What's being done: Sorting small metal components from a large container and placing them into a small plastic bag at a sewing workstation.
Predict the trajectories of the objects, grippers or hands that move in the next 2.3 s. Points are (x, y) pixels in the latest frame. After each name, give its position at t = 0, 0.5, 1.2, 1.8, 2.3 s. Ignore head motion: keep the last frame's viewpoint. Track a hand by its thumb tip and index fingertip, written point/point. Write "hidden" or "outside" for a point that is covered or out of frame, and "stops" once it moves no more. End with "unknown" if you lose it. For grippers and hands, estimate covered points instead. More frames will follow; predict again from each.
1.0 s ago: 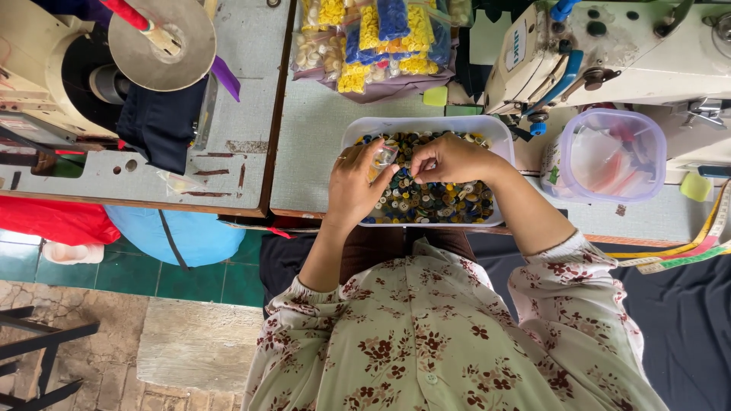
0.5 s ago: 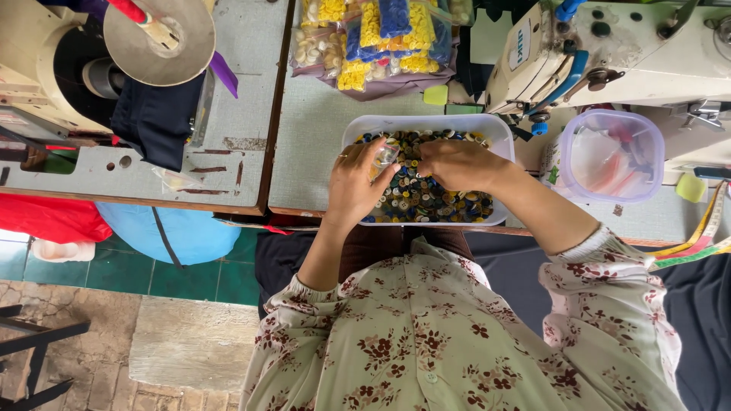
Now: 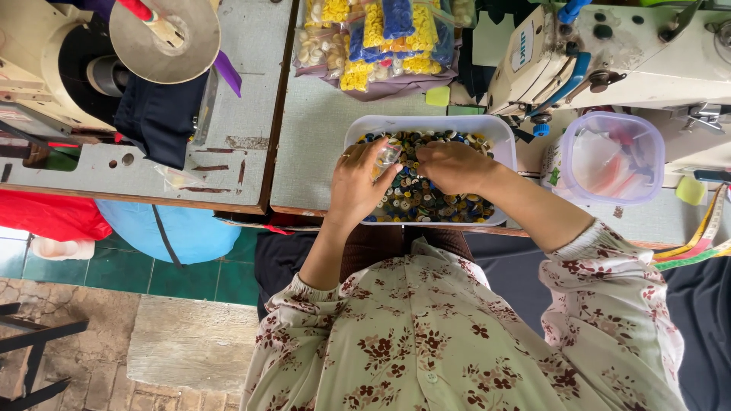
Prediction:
right hand: (430, 172)/(419, 172) (401, 146)/(392, 152) (433, 174)/(429, 170) (419, 149)/(416, 154) (427, 150)/(412, 152)

